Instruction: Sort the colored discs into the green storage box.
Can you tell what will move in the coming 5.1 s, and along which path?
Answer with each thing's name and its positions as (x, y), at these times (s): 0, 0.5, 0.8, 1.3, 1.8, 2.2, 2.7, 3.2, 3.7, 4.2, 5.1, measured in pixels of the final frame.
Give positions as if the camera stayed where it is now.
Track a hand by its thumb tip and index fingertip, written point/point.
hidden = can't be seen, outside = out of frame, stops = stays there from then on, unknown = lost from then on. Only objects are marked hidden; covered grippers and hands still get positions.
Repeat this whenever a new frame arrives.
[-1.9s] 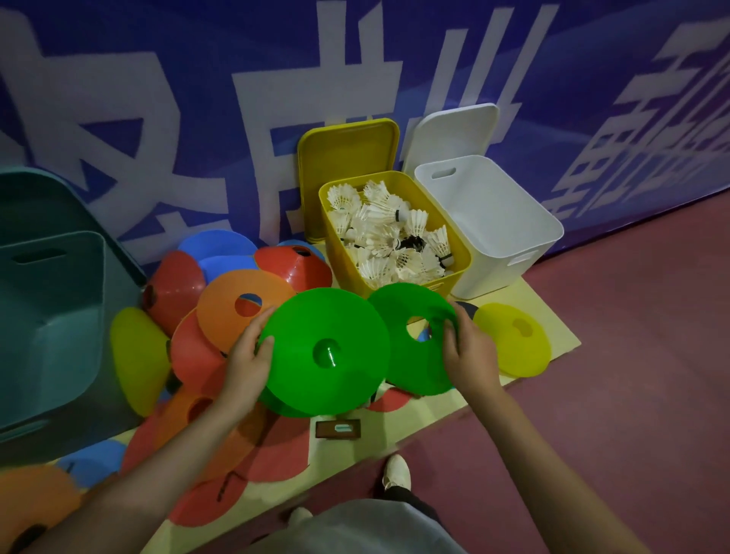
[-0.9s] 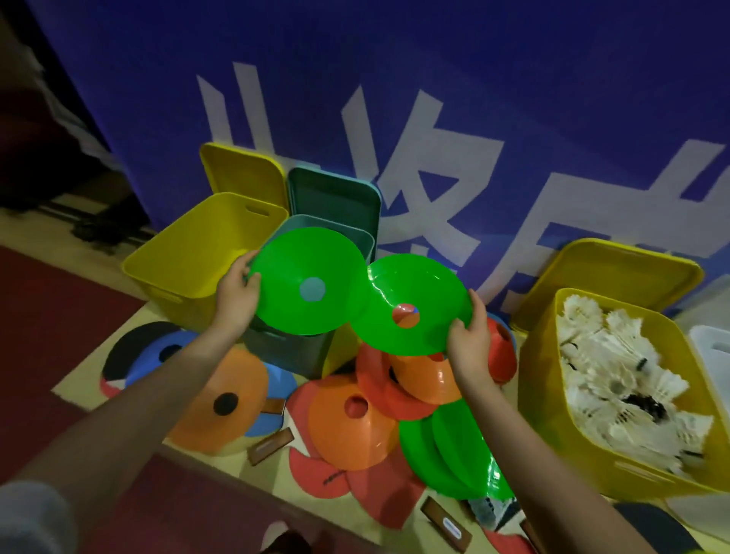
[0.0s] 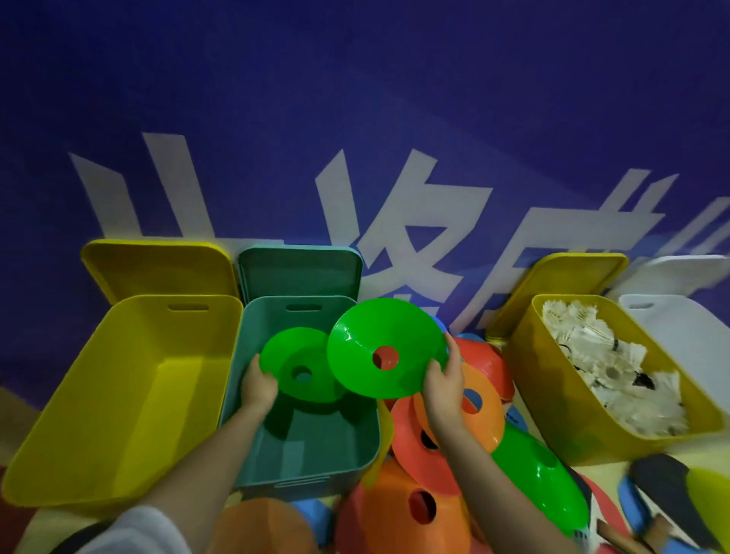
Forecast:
green disc cone: (303, 367) (282, 386) (282, 386) hidden hidden hidden hidden hidden hidden hidden hidden
green disc cone: (387, 350) (341, 348) (296, 364) (289, 381) (288, 427) stops
blue disc cone: outside outside outside outside outside outside outside outside outside outside (300, 378)
orange disc cone: (260, 530) (260, 530) (260, 530) (260, 530) (260, 530) (260, 530) outside (317, 553) outside (253, 447) (377, 334)
left hand: (264, 376)/(260, 356) (262, 331)/(253, 314) (234, 365)/(218, 338) (235, 363)/(233, 339) (229, 384)/(229, 365) (210, 530)/(223, 512) outside outside outside (43, 528)/(60, 502) (269, 371)/(259, 340)
right hand: (431, 363)/(441, 335) (389, 339)/(397, 304) (339, 348)/(346, 318) (313, 388)/(343, 355) (308, 391)/(298, 363) (317, 517)/(298, 507) outside (360, 542)/(353, 528) outside/(331, 533) (310, 451)/(316, 415) (420, 349)/(430, 328)

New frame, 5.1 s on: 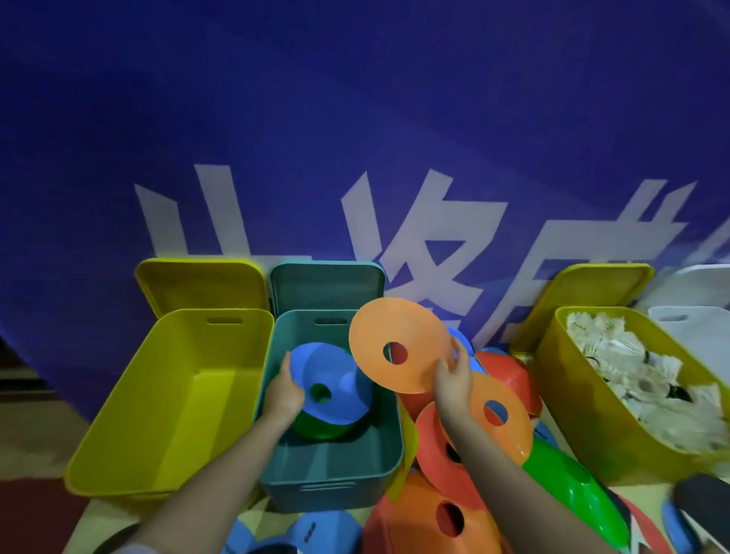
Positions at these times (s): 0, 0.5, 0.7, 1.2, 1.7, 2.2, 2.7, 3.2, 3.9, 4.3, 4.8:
orange disc cone: (400, 345) (391, 349) (364, 353) (328, 383) (319, 404) (334, 414) stops
orange disc cone: (493, 417) (493, 417) (493, 417) (493, 417) (493, 417) (493, 417) (488, 417) (500, 413) (511, 387) (479, 371) (344, 373)
green disc cone: (576, 491) (576, 491) (576, 491) (576, 491) (576, 491) (576, 491) (558, 491) (554, 486) (557, 419) (549, 384) (450, 368)
left hand: (298, 380)/(289, 351) (310, 369)/(300, 349) (281, 342)/(279, 323) (275, 362)/(267, 333) (274, 359)/(271, 334) (424, 401)/(436, 378) (510, 450)/(512, 412) (531, 442)/(518, 400) (480, 384)/(472, 366) (420, 365)/(408, 331) (301, 371)/(286, 336)
right hand: (443, 358)/(452, 339) (435, 355)/(443, 335) (404, 350)/(413, 320) (357, 373)/(361, 363) (344, 378)/(361, 351) (524, 433)/(516, 411) (568, 534)/(559, 469) outside/(552, 482) (605, 417)/(590, 398) (598, 363)/(591, 355) (506, 366)/(507, 342)

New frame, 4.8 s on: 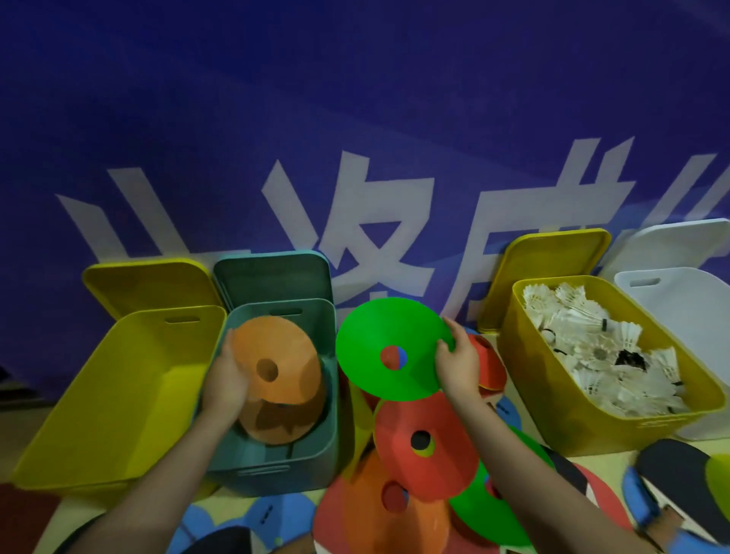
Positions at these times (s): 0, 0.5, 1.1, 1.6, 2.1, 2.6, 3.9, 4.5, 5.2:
orange disc cone: (275, 361) (278, 379) (293, 407) (276, 398) (223, 430) (223, 430) hidden hidden hidden
green disc cone: (394, 350) (366, 372) (367, 345) (346, 350) (277, 367) (278, 402) (284, 411) stops
yellow disc cone: (356, 425) (356, 425) (356, 425) (356, 425) (356, 425) (356, 425) (374, 393) (396, 423) (390, 421)
red disc cone: (423, 444) (423, 444) (423, 444) (423, 444) (423, 444) (423, 444) (453, 442) (488, 448) (485, 455)
left hand: (243, 362)/(227, 330) (256, 376)/(248, 345) (279, 405)/(279, 393) (262, 375)/(257, 365) (223, 370)/(211, 345) (214, 374)/(207, 356) (377, 407)/(373, 386) (387, 435)/(354, 405) (380, 462)/(340, 446)
right hand: (442, 343)/(445, 319) (406, 363)/(410, 343) (397, 336)/(401, 321) (390, 338)/(389, 318) (295, 363)/(303, 313) (300, 390)/(308, 360) (495, 423)/(486, 407) (527, 423)/(519, 418) (524, 436)/(523, 430)

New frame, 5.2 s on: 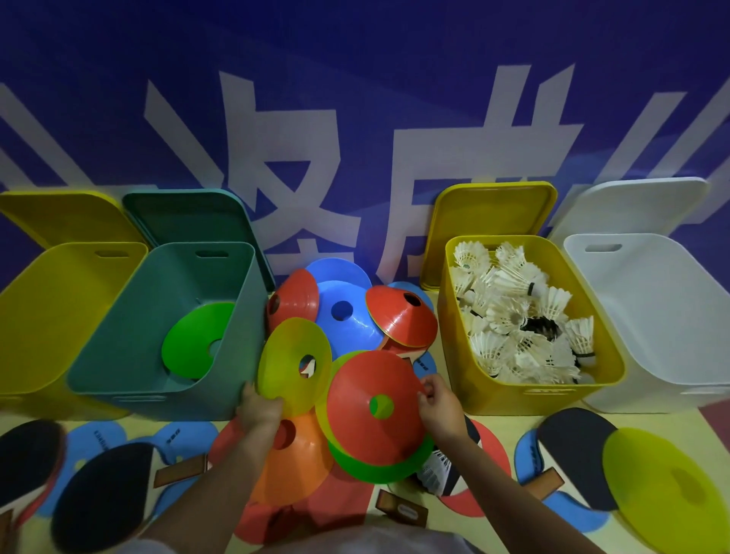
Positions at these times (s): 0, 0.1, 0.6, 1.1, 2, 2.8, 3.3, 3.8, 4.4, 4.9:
yellow disc cone: (295, 367) (298, 366) (304, 348) (262, 268) (175, 327) (109, 361) (109, 361) hidden hidden hidden
red disc cone: (378, 407) (377, 406) (357, 409) (361, 320) (246, 303) (171, 316) (184, 337) (191, 349) stops
yellow disc cone: (332, 409) (332, 409) (332, 409) (332, 409) (332, 409) (332, 409) (332, 409) (332, 409) (381, 403) (376, 404)
left hand: (282, 403)/(249, 386) (277, 402)/(246, 384) (271, 376)/(258, 353) (220, 286)/(219, 259) (169, 320)/(179, 298) (119, 317)/(119, 279) (122, 314)/(124, 282) (209, 339)/(231, 320) (281, 411)/(272, 398) (333, 397)/(336, 373)
right hand: (420, 393)/(419, 387) (420, 394)/(419, 388) (400, 396)/(404, 373) (406, 341)/(418, 318) (287, 322)/(300, 299) (204, 311)/(216, 276) (203, 325)/(229, 308) (303, 326)/(308, 304) (403, 427)/(432, 405) (398, 391)/(408, 372)

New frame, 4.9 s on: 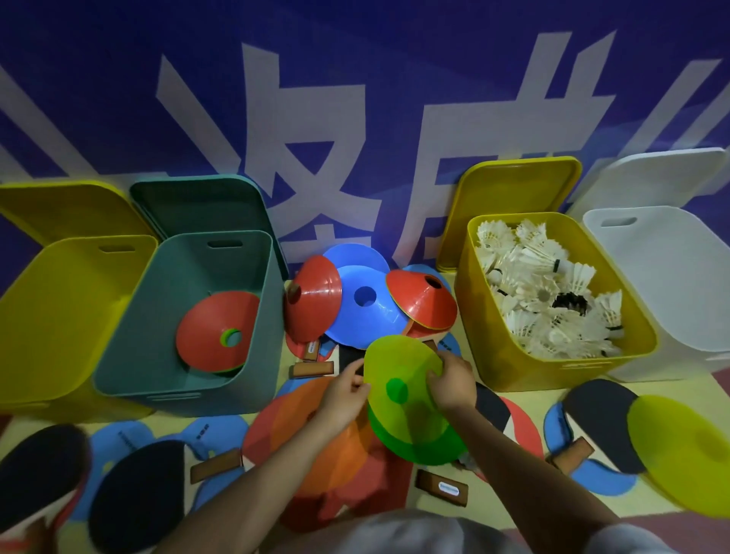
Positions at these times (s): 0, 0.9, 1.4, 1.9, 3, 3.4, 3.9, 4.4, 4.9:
yellow disc cone: (405, 387) (465, 359) (430, 317) (343, 306) (232, 286) (218, 310) (225, 331) (219, 332) (219, 332)
green disc cone: (419, 434) (411, 410) (310, 336) (205, 303) (159, 339) (159, 339) hidden hidden hidden
left hand: (368, 383)/(366, 360) (365, 394)/(374, 363) (261, 320)/(272, 290) (164, 300)/(169, 273) (149, 300)/(142, 268) (141, 305)/(136, 276) (142, 306)/(138, 277) (144, 306)/(150, 283) (298, 384)/(317, 377)
right hand: (428, 374)/(435, 354) (519, 369)/(533, 336) (476, 331)/(487, 306) (384, 318)/(393, 297) (275, 292)/(295, 258) (242, 304)/(260, 275) (252, 328)/(269, 299) (223, 297)/(228, 273) (389, 343)/(387, 328)

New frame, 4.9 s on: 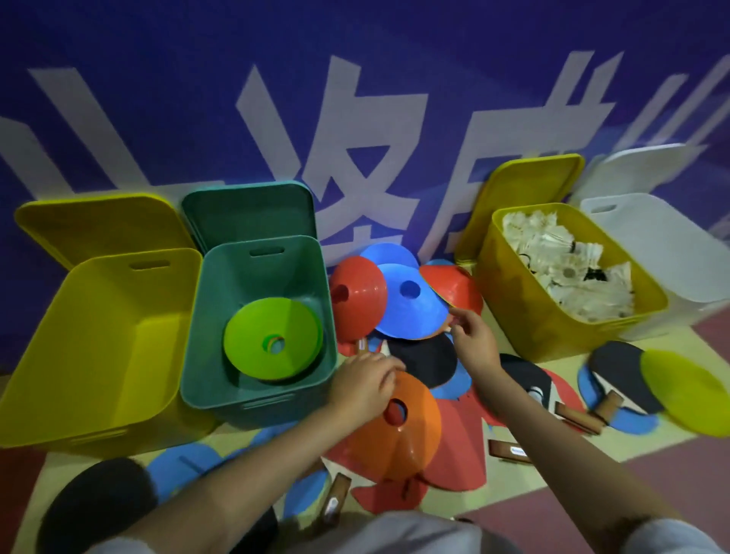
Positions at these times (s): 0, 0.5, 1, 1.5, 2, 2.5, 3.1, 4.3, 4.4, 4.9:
orange disc cone: (394, 425) (390, 421) (401, 399) (391, 378) (372, 392) (383, 355) (352, 282) (270, 331) (273, 334) (270, 347)
red disc cone: hidden (428, 422) (424, 396) (397, 406) (382, 394) (384, 394) (443, 411) stops
blue disc cone: (408, 300) (408, 300) (404, 298) (413, 309) (418, 316) (419, 303) (437, 273) (379, 315) (377, 319) (356, 307)
left hand: (392, 371)/(403, 364) (400, 422)/(415, 392) (401, 404)/(407, 369) (418, 366)/(384, 350) (352, 393)/(370, 388) (372, 358)/(367, 332) (302, 285)/(291, 251) (242, 315)/(232, 292) (247, 321)/(237, 302) (256, 306)/(249, 283)
right hand: (456, 326)/(449, 314) (440, 328)/(431, 315) (411, 342)/(394, 307) (431, 350)/(418, 309) (440, 383)/(418, 328) (444, 322)/(435, 302) (476, 244)/(472, 226) (422, 316)/(427, 298) (420, 319)/(426, 302) (401, 302)/(409, 278)

